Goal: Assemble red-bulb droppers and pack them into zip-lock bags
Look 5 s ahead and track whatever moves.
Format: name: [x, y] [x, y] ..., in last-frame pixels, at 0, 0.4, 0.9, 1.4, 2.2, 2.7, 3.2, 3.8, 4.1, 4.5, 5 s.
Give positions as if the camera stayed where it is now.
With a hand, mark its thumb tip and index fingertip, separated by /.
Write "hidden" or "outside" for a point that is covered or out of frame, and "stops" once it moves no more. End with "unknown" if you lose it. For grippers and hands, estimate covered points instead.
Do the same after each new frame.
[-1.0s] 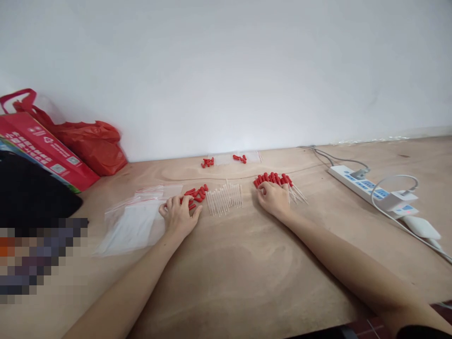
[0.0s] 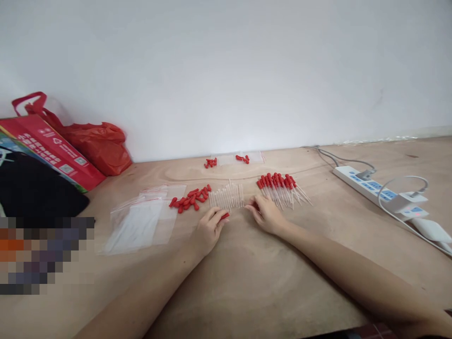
red rubber bulb: [225, 217] [231, 219] [230, 221] [232, 225] [232, 231] [237, 196] [255, 183] stops
clear glass dropper tube: [249, 207] [242, 217] [241, 221] [242, 224] [241, 228] [246, 203] hidden hidden hidden [260, 195] [260, 195]
clear glass dropper tube: hidden hidden hidden hidden hidden hidden hidden hidden [244, 191] [249, 209] [240, 217]
left hand: [226, 219]/[229, 215] [231, 221]/[232, 222] [232, 221]/[233, 224] [235, 225]/[236, 230] [236, 230]/[236, 233] [219, 212]/[217, 202] [200, 206]/[195, 201] [204, 207]/[199, 209] [224, 224]/[222, 222] [230, 223]/[229, 223] [229, 219]/[231, 217]
right hand: [247, 205]/[249, 207] [246, 220]/[247, 221] [245, 223]/[247, 225] [245, 224]/[246, 227] [240, 227]/[243, 233] [251, 207]/[248, 207] [259, 189]/[258, 190] [241, 192]/[245, 193] [246, 188]/[249, 191] [254, 214]/[249, 211] [248, 222]/[244, 220]

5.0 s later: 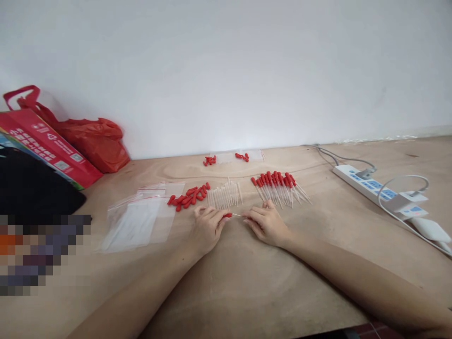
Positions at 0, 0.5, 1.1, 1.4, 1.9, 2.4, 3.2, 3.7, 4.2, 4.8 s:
red rubber bulb: [227, 216] [231, 224] [230, 230] [230, 230] [228, 214] [262, 185] hidden hidden hidden hidden
clear glass dropper tube: [239, 216] [241, 222] [241, 228] [240, 229] [240, 218] hidden hidden hidden hidden hidden
red rubber bulb: hidden hidden hidden hidden hidden hidden hidden [197, 198] [233, 222] [231, 218]
clear glass dropper tube: hidden hidden hidden hidden hidden hidden hidden [240, 191] [250, 213] [245, 217]
left hand: [228, 217]/[230, 215] [232, 224]/[233, 228] [236, 230]/[234, 233] [235, 229]/[234, 233] [226, 215]/[228, 209] [217, 213]/[213, 211] [197, 202]/[195, 200] [200, 198]/[200, 197] [225, 227]/[230, 229] [232, 219]/[233, 220]
right hand: [248, 220]/[243, 219] [247, 223]/[242, 223] [245, 227]/[245, 230] [244, 228]/[246, 233] [244, 220]/[242, 224] [261, 185]/[262, 186] [240, 189]/[245, 193] [243, 193]/[246, 195] [257, 217]/[251, 215] [254, 219]/[249, 219]

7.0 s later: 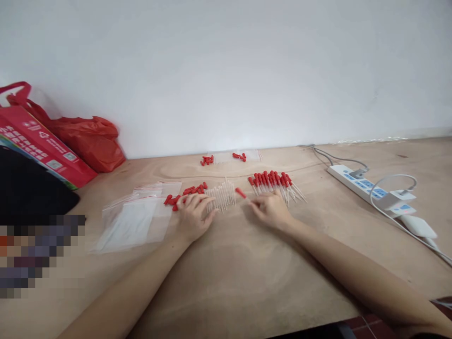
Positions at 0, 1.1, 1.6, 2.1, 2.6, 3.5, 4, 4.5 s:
red rubber bulb: hidden hidden [207, 199] [225, 224] [227, 219] [226, 227] [225, 222] [245, 183]
clear glass dropper tube: hidden hidden hidden [242, 206] [239, 219] [238, 225] [236, 220] hidden
left hand: [216, 209]/[215, 201] [201, 201]/[193, 202] [206, 204]/[204, 202] [228, 226]/[229, 219] [230, 219]/[230, 221] [233, 228]/[231, 230] [231, 223]/[230, 224] [204, 203]/[199, 198]
right hand: [251, 204]/[251, 208] [236, 188]/[240, 193] [235, 194]/[235, 198] [245, 207]/[246, 209] [245, 221]/[243, 222] [241, 224]/[243, 230] [236, 220]/[238, 228] [250, 192]/[250, 190]

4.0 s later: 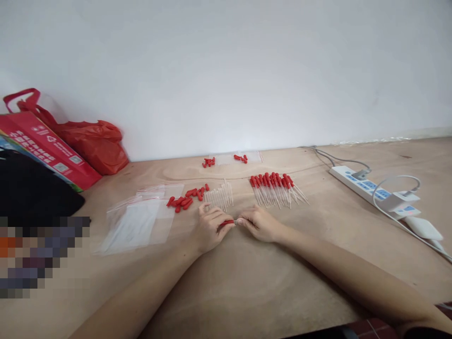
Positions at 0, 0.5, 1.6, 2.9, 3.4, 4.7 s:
red rubber bulb: [227, 223] [247, 185] stops
clear glass dropper tube: [238, 221] hidden hidden [250, 197] stops
red rubber bulb: hidden hidden [219, 212] [227, 222] [228, 221] [232, 229]
clear glass dropper tube: hidden hidden [229, 191] [237, 221] [239, 220] [239, 227]
left hand: [234, 224]/[232, 225] [206, 204]/[201, 200] [215, 216]/[215, 214] [229, 220]/[232, 224] [230, 221]/[232, 224] [235, 227]/[235, 230]
right hand: [239, 221]/[240, 229] [252, 193]/[252, 191] [230, 190]/[234, 192] [244, 223]/[237, 220] [247, 220]/[242, 221] [242, 225]/[242, 229]

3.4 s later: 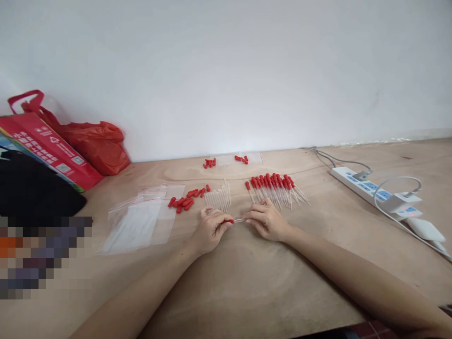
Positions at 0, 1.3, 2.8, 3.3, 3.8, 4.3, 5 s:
red rubber bulb: hidden hidden hidden hidden [223, 210] [229, 218] [229, 223]
clear glass dropper tube: hidden hidden hidden hidden [241, 200] [238, 217] [237, 222]
left hand: [231, 222]/[233, 225] [236, 227]/[236, 230] [214, 208]/[212, 197] [211, 184]/[205, 187] [224, 210]/[224, 208] [228, 218]/[235, 215] [231, 222]/[231, 226]
right hand: [248, 221]/[243, 221] [243, 226]/[244, 230] [233, 191]/[239, 193] [230, 195]/[230, 195] [249, 202]/[246, 203] [253, 217]/[239, 214] [249, 220]/[239, 220]

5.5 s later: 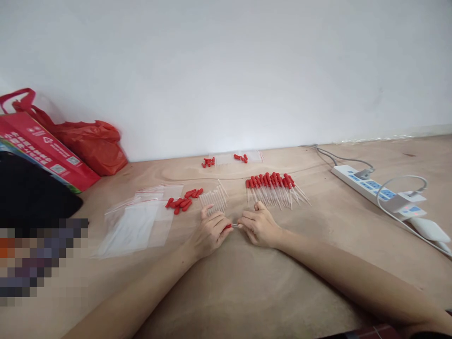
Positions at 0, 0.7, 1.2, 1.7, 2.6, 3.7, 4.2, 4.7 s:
red rubber bulb: [228, 227] [251, 184] hidden hidden hidden hidden hidden hidden
red rubber bulb: hidden hidden hidden [197, 189] [223, 225] [230, 226] [228, 231] [225, 222]
clear glass dropper tube: hidden hidden hidden [222, 187] [247, 215] [239, 223] [238, 229] [235, 224]
left hand: [231, 226]/[231, 229] [213, 213]/[212, 201] [213, 212]/[206, 200] [202, 189]/[201, 190] [229, 231]/[225, 222] [231, 227]/[232, 229] [232, 231]/[232, 234] [227, 225]/[229, 217]
right hand: [240, 224]/[240, 227] [251, 187]/[251, 182] [237, 187]/[237, 188] [226, 189]/[226, 187] [254, 218]/[250, 218] [249, 223]/[240, 223] [243, 228]/[242, 231] [238, 226]/[240, 228]

